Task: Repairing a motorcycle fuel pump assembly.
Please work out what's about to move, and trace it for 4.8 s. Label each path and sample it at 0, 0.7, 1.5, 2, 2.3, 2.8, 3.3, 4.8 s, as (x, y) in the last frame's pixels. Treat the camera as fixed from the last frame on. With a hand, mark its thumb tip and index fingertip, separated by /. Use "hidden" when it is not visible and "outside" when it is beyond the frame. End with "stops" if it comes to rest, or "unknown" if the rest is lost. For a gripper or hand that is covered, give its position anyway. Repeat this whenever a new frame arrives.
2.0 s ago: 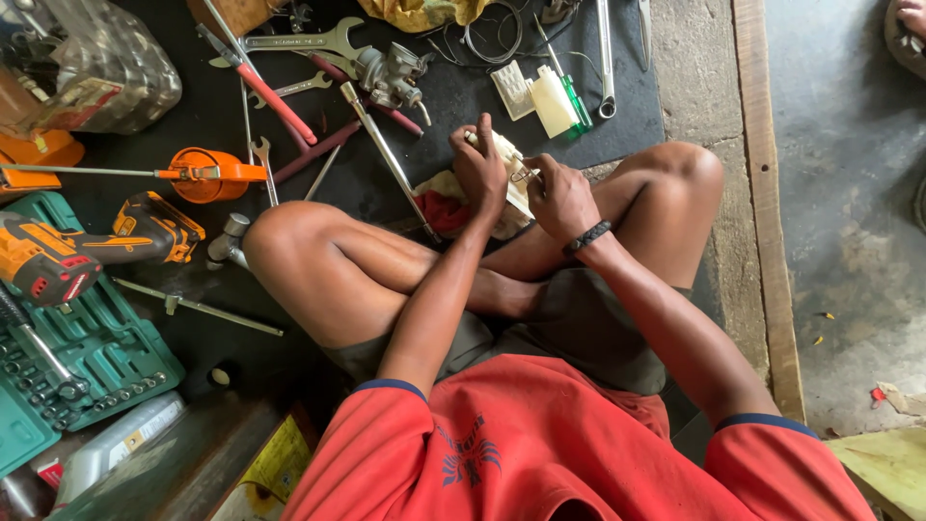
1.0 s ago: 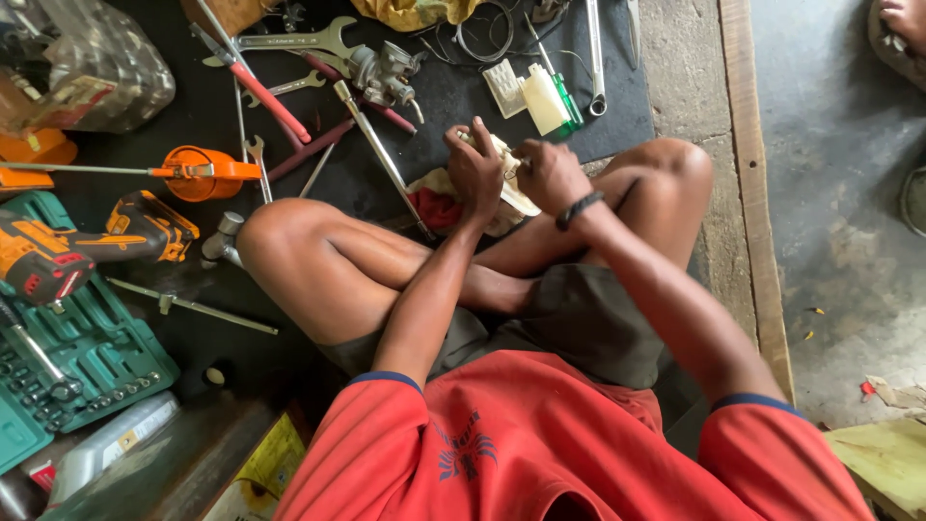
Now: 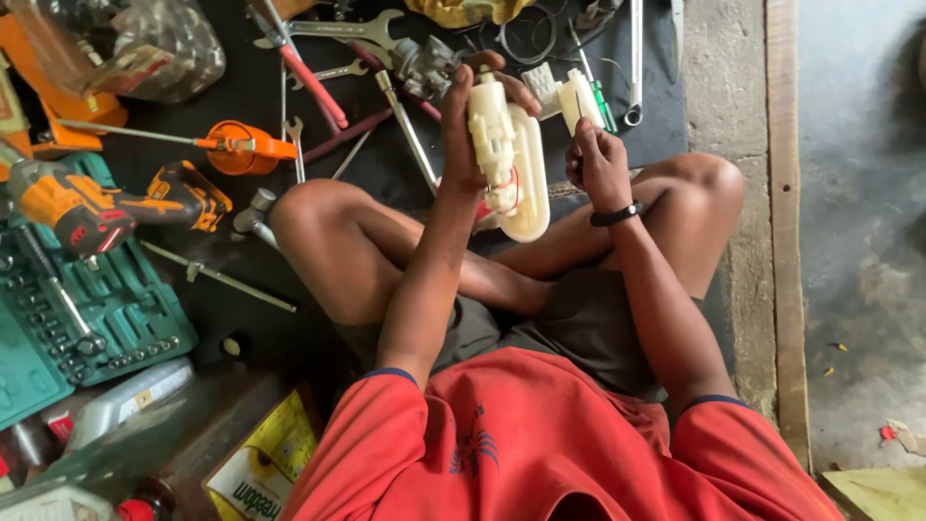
cream plastic fuel pump assembly: (506, 156) (496, 144) (520, 128) (527, 135) (536, 140) (537, 138) (478, 112) (442, 85)
small red-handled screwdriver: (582, 113) (537, 101) (554, 107) (558, 99) (552, 100) (543, 101) (534, 102) (502, 112)
left hand: (462, 66)/(502, 63) (475, 51)/(496, 53) (502, 78)/(528, 92) (515, 98)/(535, 86) (540, 114)/(541, 95) (533, 118)/(539, 100) (445, 62)/(456, 61) (384, 72)/(407, 65)
right hand: (588, 120)/(581, 153) (513, 116)/(517, 114) (551, 135)/(536, 111) (561, 147)/(534, 96) (576, 149)/(537, 103) (572, 148)/(540, 100) (540, 114)/(536, 102) (518, 133)/(508, 112)

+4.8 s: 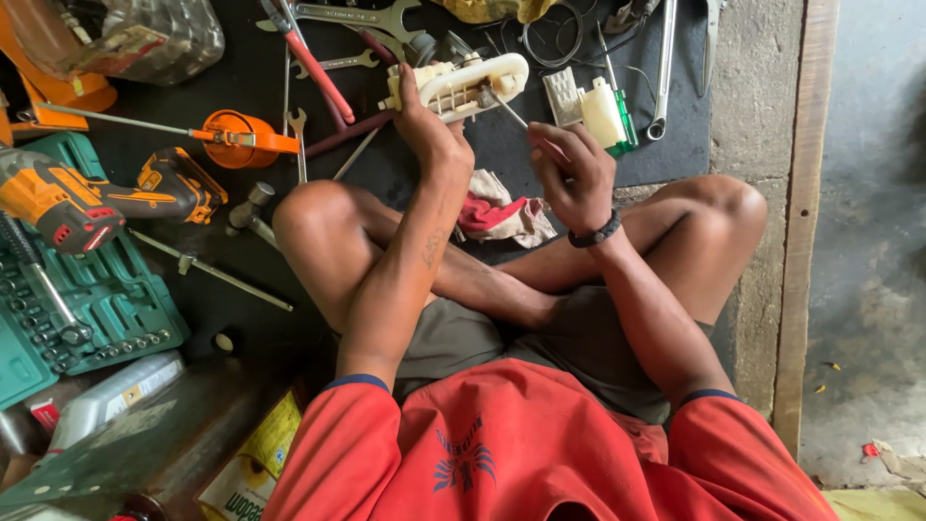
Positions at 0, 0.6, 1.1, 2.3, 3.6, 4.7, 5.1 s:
cream plastic fuel pump assembly: (460, 87) (459, 86) (459, 80) (492, 114) (494, 114) (502, 124) (504, 122)
small red-handled screwdriver: (527, 127) (518, 131) (551, 128) (533, 137) (540, 149) (528, 151) (529, 147)
left hand: (400, 71)/(424, 63) (397, 70)/(418, 63) (401, 62)/(412, 50) (453, 52)/(454, 43) (471, 52)/(472, 69) (475, 89)/(483, 102) (472, 91)/(481, 100)

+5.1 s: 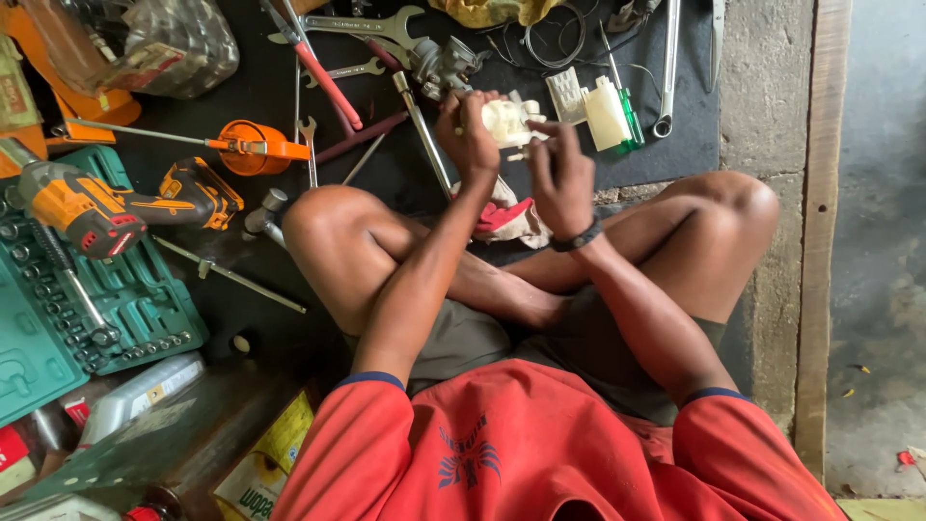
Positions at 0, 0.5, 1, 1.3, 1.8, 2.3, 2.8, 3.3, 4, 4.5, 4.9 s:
cream plastic fuel pump assembly: (506, 123) (514, 150) (543, 107) (542, 111) (523, 146) (520, 161) (516, 155) (516, 133) (519, 150) (520, 148) (519, 142)
small red-handled screwdriver: (530, 148) (570, 110) (577, 123) (573, 117) (563, 160) (556, 166) (555, 160) (548, 154) (550, 157) (548, 154) (545, 147)
left hand: (474, 94)/(483, 102) (453, 56)/(488, 96) (515, 73)/(519, 66) (516, 87)/(528, 97) (526, 113)/(505, 137) (531, 130)/(503, 143) (537, 207)/(483, 142) (507, 144)/(493, 112) (508, 133)/(493, 126) (530, 138)/(497, 110) (504, 174)/(494, 114)
right hand: (537, 140)/(533, 126) (577, 111)/(564, 120) (549, 133)/(561, 147) (540, 134)/(560, 140) (556, 171)/(575, 170) (549, 176)/(547, 158) (547, 169)/(545, 150) (547, 164)/(544, 146) (552, 167)/(554, 155) (546, 159)/(546, 150) (547, 154)/(547, 144)

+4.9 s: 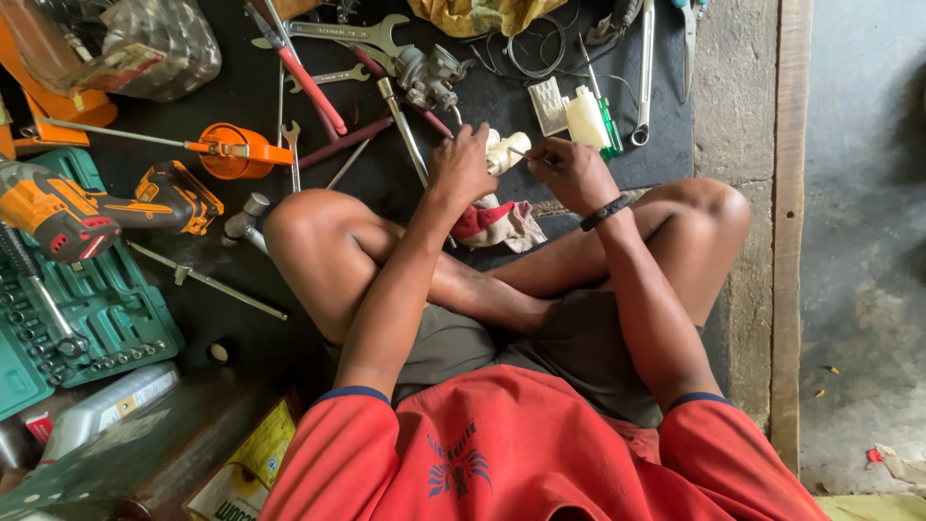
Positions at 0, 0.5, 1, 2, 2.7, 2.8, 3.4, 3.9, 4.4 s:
left hand: (491, 182)/(481, 124) (514, 175)/(484, 138) (510, 171)/(488, 144) (506, 172)/(487, 147) (504, 173)/(487, 144) (505, 173)/(488, 144) (490, 145)/(478, 135) (505, 165)/(481, 141) (488, 143)/(481, 140)
right hand: (533, 163)/(533, 153) (534, 160)/(532, 153) (535, 154)/(530, 148) (533, 150)/(528, 148) (533, 143)/(536, 144) (535, 149)/(542, 150) (524, 172)/(531, 168) stops

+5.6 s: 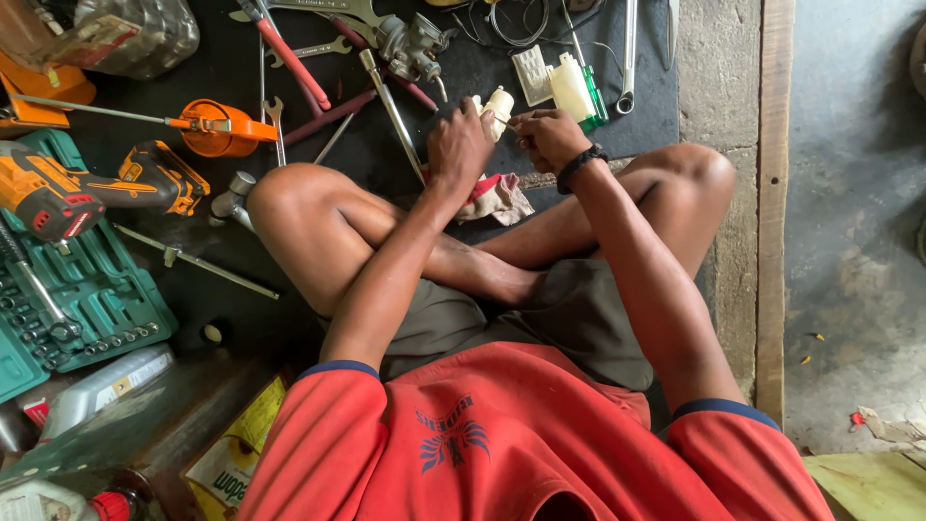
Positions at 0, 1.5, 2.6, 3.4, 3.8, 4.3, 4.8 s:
cream plastic fuel pump assembly: (495, 116) (516, 110) (532, 126) (529, 137) (507, 123) (495, 118) (483, 117)
small red-handled screwdriver: (512, 124) (574, 103) (595, 102) (596, 104) (587, 84) (535, 118) (522, 121)
left hand: (492, 113)/(467, 103) (494, 86)/(500, 95) (520, 110)/(529, 83) (523, 108)/(539, 66) (484, 66)/(519, 55) (488, 67)/(506, 60) (484, 59)/(496, 62)
right hand: (521, 127)/(508, 122) (566, 119)/(564, 114) (558, 108)/(585, 100) (556, 116)/(588, 103) (583, 94)/(575, 83) (545, 128)/(540, 107) (534, 130)/(527, 117)

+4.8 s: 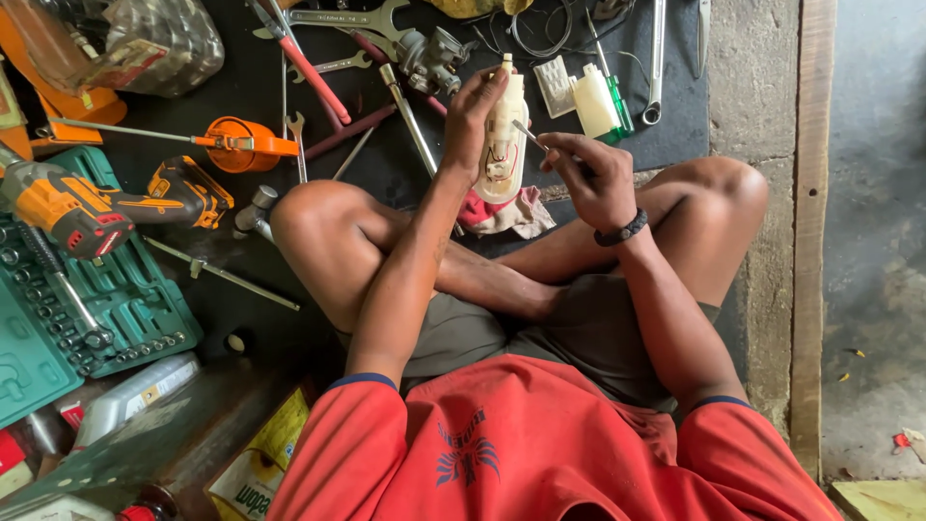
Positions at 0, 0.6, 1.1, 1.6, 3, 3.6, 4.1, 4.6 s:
cream plastic fuel pump assembly: (501, 136) (502, 138) (501, 136) (504, 137) (520, 98) (503, 125) (498, 134) (500, 125)
small red-handled screwdriver: (540, 142) (535, 147) (533, 153) (533, 153) (541, 134) (521, 155) (521, 152) (540, 138)
left hand: (501, 78)/(514, 80) (499, 76)/(516, 93) (496, 77)/(515, 84) (489, 91)/(517, 94) (538, 57)/(543, 62) (505, 85)/(510, 87) (497, 91)/(503, 96) (468, 69)/(479, 83)
right hand: (552, 151)/(545, 138) (545, 154)/(536, 142) (543, 158)/(533, 145) (544, 162)/(538, 149) (551, 146)/(550, 129) (531, 169)/(525, 154) (536, 163)/(527, 149) (554, 147)/(545, 134)

